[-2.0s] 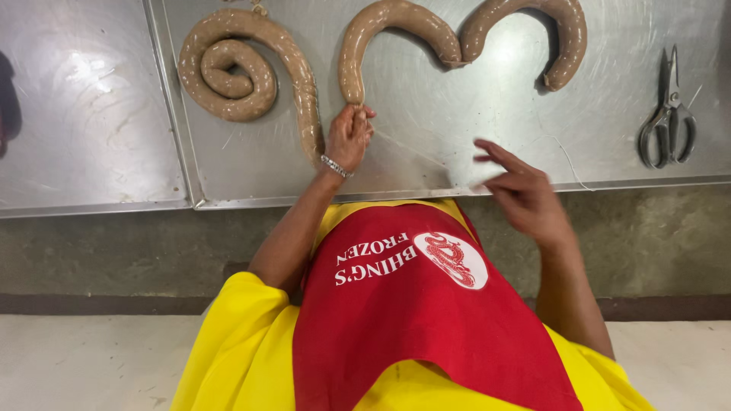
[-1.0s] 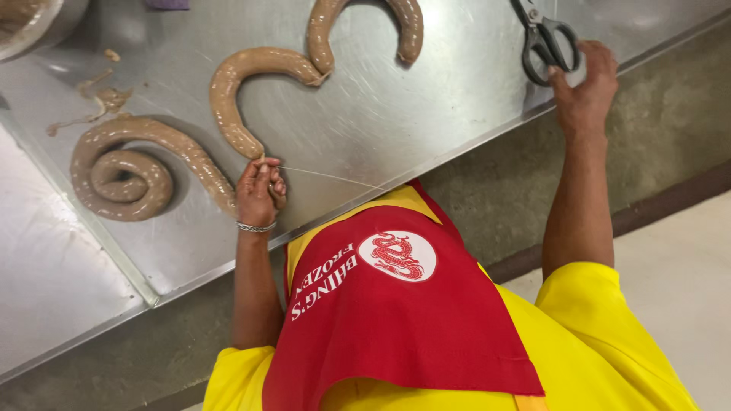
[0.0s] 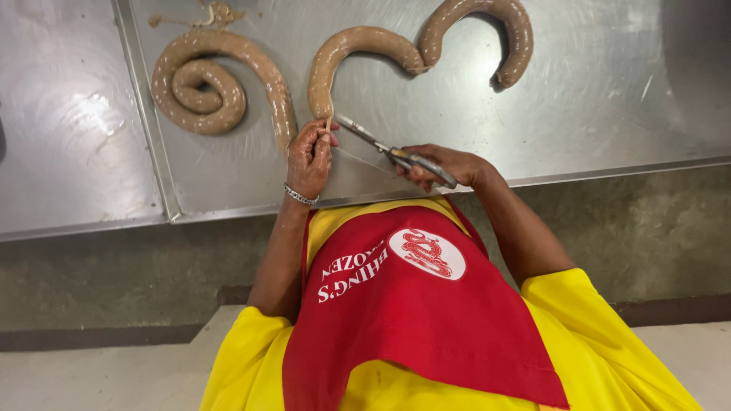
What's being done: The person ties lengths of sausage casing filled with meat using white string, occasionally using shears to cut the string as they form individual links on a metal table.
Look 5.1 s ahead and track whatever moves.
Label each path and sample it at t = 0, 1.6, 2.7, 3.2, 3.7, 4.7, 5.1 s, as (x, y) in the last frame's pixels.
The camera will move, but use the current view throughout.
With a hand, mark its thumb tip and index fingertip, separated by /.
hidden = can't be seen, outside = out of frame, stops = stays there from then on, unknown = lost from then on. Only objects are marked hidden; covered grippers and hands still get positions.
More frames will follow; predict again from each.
black-handled shears: (397, 156) (569, 90) stops
pair of tied sausage links: (421, 62) (401, 59) (711, 146) hidden hidden hidden hidden
long coiled sausage: (194, 45) (194, 45) (207, 23) (230, 89) (243, 88) (282, 73) (274, 91)
white string: (363, 161) (362, 180) (348, 179) (339, 196) (364, 203) (479, 193) (396, 167)
left hand: (327, 135)/(336, 131) (322, 158)/(325, 156) (310, 147)/(315, 146) (313, 147)/(316, 145) (349, 158)/(357, 154) (359, 146)/(365, 155) (398, 168)/(397, 159)
right hand: (410, 182)/(396, 171) (490, 87)/(514, 50) outside unknown

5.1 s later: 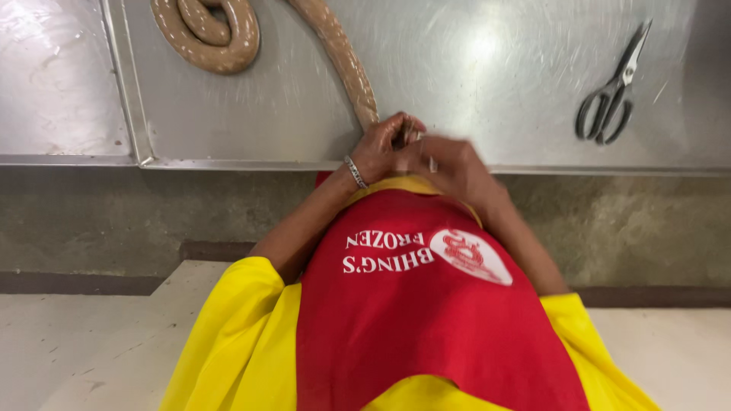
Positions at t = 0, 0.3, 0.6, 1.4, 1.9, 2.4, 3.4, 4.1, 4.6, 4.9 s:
black-handled shears: (617, 87) (617, 87) (617, 87) (632, 92) (591, 137) (475, 126) (684, 113) stops
long coiled sausage: (311, 11) (358, 31) (364, 32) outside (255, 42) (245, 49) outside stops
white string: (420, 139) (407, 134) (422, 134) (440, 144) (439, 89) (433, 94) (484, 151) (483, 112) (477, 157) (505, 129)
left hand: (422, 140)/(422, 130) (411, 123)/(419, 105) (410, 136)/(415, 120) (422, 106)/(428, 108) (443, 49)/(447, 52) (430, 56)/(442, 44) (466, 125)/(487, 118) (451, 120)/(454, 118) (440, 122)/(443, 123) (450, 140)/(456, 138)
right hand: (419, 158)/(424, 157) (412, 164)/(409, 151) (426, 122)/(430, 131) (605, 125)/(627, 119) (559, 158)/(570, 144) (454, 167)/(480, 137) (483, 133)/(475, 103) (475, 143)/(466, 108) (512, 138)/(509, 121) (557, 77)/(601, 42)

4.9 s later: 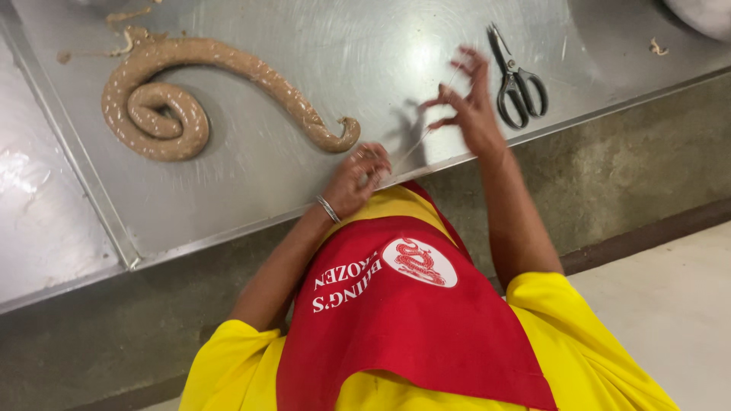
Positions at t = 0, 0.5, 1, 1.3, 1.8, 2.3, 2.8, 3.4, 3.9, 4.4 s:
long coiled sausage: (151, 58) (173, 62) (175, 95) (217, 67) (309, 149) (308, 180) (311, 179) (338, 168) (338, 164) (325, 158)
white string: (411, 147) hidden hidden hidden (488, 101) stops
left hand: (379, 169)/(384, 166) (251, 136)/(234, 115) (250, 141)/(225, 116) (257, 162)/(222, 139) (163, 187)/(160, 171) (358, 168)/(340, 145) (356, 171)/(342, 142) (333, 186)/(317, 169) (324, 187)/(305, 173) (339, 172)/(310, 161)
right hand: (442, 88)/(469, 46) (348, 151)/(346, 101) (448, 33)/(430, 21) (327, 84)/(314, 32) (364, 158)/(364, 136) (374, 165)/(370, 141) (373, 148)/(374, 127) (392, 120)/(399, 110) (394, 101)/(409, 89) (390, 60)/(389, 47)

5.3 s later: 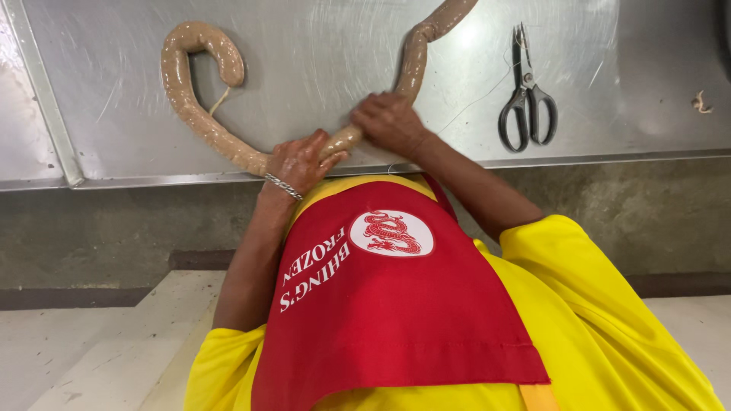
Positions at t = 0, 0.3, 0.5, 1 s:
long coiled sausage: (286, 162) (287, 159) (301, 160) (316, 159)
left hand: (345, 158)/(323, 139) (344, 157)/(322, 144) (342, 160)/(317, 145) (335, 159)/(312, 154)
right hand: (352, 127)/(356, 120) (360, 120)/(383, 119) (389, 106)/(403, 99) (385, 118)/(393, 95)

